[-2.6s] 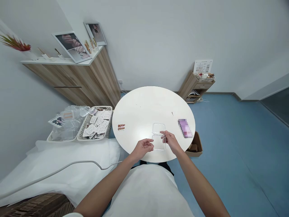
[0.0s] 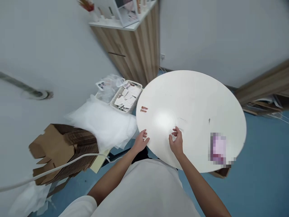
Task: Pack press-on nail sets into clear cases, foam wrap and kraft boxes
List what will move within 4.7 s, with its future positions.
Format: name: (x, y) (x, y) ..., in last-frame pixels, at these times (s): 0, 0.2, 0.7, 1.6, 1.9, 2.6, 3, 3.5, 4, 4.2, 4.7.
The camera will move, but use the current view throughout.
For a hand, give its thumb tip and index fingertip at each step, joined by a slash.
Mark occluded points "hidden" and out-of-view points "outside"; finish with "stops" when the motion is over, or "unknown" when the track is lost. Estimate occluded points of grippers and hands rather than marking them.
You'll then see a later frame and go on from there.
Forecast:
card of red press-on nails: (144, 109) (144, 109) (144, 109) (144, 110) (143, 111) (140, 116) (141, 119) (156, 130) (174, 137) (176, 135) (176, 133)
left hand: (148, 138)/(146, 130) (128, 135)/(125, 127) (114, 137)/(111, 131) (139, 115)/(140, 107) (139, 115)/(140, 107) (136, 118)/(138, 115) (138, 123)/(139, 116) (150, 134)/(155, 125) (169, 142)/(172, 132) (172, 139)/(175, 129) (171, 136)/(175, 128)
right hand: (170, 136)/(175, 127) (145, 134)/(144, 127) (119, 134)/(119, 130) (145, 115)/(150, 108) (145, 116)/(148, 109) (141, 121)/(143, 114) (142, 125)/(145, 115) (158, 137)/(162, 127) (177, 145)/(180, 134) (179, 142)/(182, 132) (179, 140)/(181, 130)

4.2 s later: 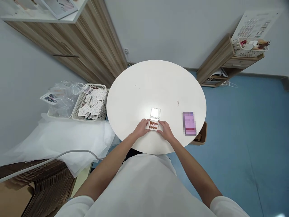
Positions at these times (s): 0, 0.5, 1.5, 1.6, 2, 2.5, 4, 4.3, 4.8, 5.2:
clear hinged plastic case: (155, 118) (155, 118) (155, 118) (154, 119) (150, 126) (134, 134) (126, 139) (129, 141) (138, 141) (148, 139)
card of red press-on nails: (154, 125) (154, 123) (154, 123) (154, 124) (150, 131) (132, 141) (125, 140) (128, 142) (138, 142) (148, 140)
left hand: (150, 130)/(151, 120) (150, 128)/(152, 119) (151, 130)/(150, 120) (150, 130)/(150, 122) (144, 132)/(145, 128) (126, 142)/(130, 139) (119, 140)/(124, 136) (120, 141)/(128, 137) (131, 146)/(136, 137) (141, 144)/(142, 130)
right hand: (158, 131)/(158, 121) (158, 129)/(158, 119) (158, 129)/(159, 119) (158, 129)/(158, 119) (153, 137)/(155, 125) (136, 149)/(143, 132) (134, 143)/(136, 134) (134, 147)/(140, 138) (145, 147)/(149, 141) (153, 145)/(158, 140)

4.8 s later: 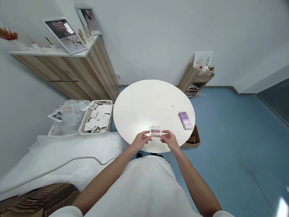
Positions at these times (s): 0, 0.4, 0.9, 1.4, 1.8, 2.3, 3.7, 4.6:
clear hinged plastic case: (155, 133) (161, 132) (166, 129) (161, 126) (139, 122) (125, 123) (123, 119) (123, 119)
card of red press-on nails: (155, 133) (161, 132) (166, 129) (161, 126) (139, 122) (125, 123) (123, 119) (123, 119)
left hand: (151, 137)/(151, 132) (157, 136)/(154, 127) (166, 135)/(166, 126) (161, 131)/(157, 121) (139, 125)/(135, 119) (123, 126)/(120, 121) (122, 131)/(119, 126) (99, 165)/(89, 163)
right hand: (162, 136)/(162, 133) (167, 134)/(168, 132) (172, 131)/(171, 128) (165, 132)/(162, 125) (142, 126)/(140, 120) (127, 127)/(125, 121) (129, 130)/(129, 123) (97, 160)/(95, 153)

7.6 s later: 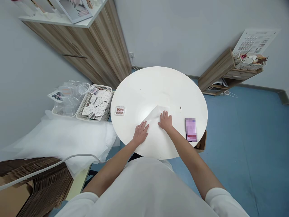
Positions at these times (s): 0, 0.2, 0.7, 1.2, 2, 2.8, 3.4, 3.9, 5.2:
clear hinged plastic case: (120, 111) (120, 111) (120, 111) (120, 111) (120, 111) (121, 111) (153, 133) (156, 136) (153, 135)
card of red press-on nails: (120, 111) (120, 111) (120, 111) (120, 111) (120, 111) (122, 111) (153, 133) (156, 136) (153, 135)
left hand: (148, 133)/(150, 125) (148, 134)/(150, 127) (150, 136)/(150, 125) (153, 133)/(152, 122) (142, 138)/(141, 127) (119, 115)/(123, 108) (152, 140)/(156, 129) (155, 142)/(159, 129) (147, 145)/(152, 134)
right hand: (159, 123)/(160, 114) (158, 123)/(153, 115) (157, 114)/(153, 107) (160, 117)/(161, 110) (155, 144)/(155, 135) (155, 143)/(155, 135) (159, 141)/(157, 135) (160, 143)/(158, 135) (155, 150)/(155, 141)

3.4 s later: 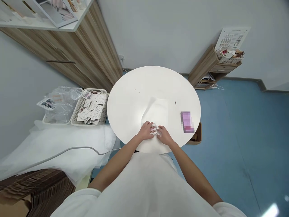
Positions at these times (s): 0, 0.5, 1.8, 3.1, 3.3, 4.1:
clear hinged plastic case: (153, 129) (156, 132) (153, 131) (153, 130) (152, 130) (150, 142)
white foam wrap sheet: (155, 119) (155, 119) (155, 119) (150, 119) (150, 119) (150, 128)
left hand: (153, 136)/(155, 125) (155, 138)/(157, 125) (148, 141)/(152, 130) (147, 132)/(149, 130) (147, 132)/(149, 130) (146, 146)/(149, 143)
right hand: (159, 136)/(157, 131) (160, 138)/(158, 130) (156, 145)/(155, 137) (162, 136)/(160, 134) (156, 140)/(154, 136) (153, 147)/(153, 143)

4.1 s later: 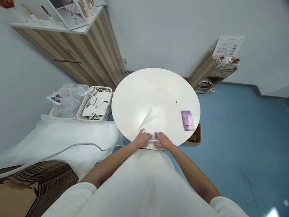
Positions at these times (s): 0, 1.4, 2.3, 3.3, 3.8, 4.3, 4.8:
clear hinged plastic case: (152, 137) (153, 132) (153, 124) stops
left hand: (148, 141)/(152, 138) (148, 133)/(150, 129) (144, 124)/(145, 123) (153, 133)/(153, 124) (151, 136)/(154, 124) (149, 137)/(154, 126) (151, 139)/(153, 125)
right hand: (155, 143)/(155, 139) (155, 134)/(156, 130) (156, 122)/(156, 124) (161, 130)/(166, 126) (159, 122)/(165, 122) (157, 124)/(157, 124) (153, 128)/(150, 128)

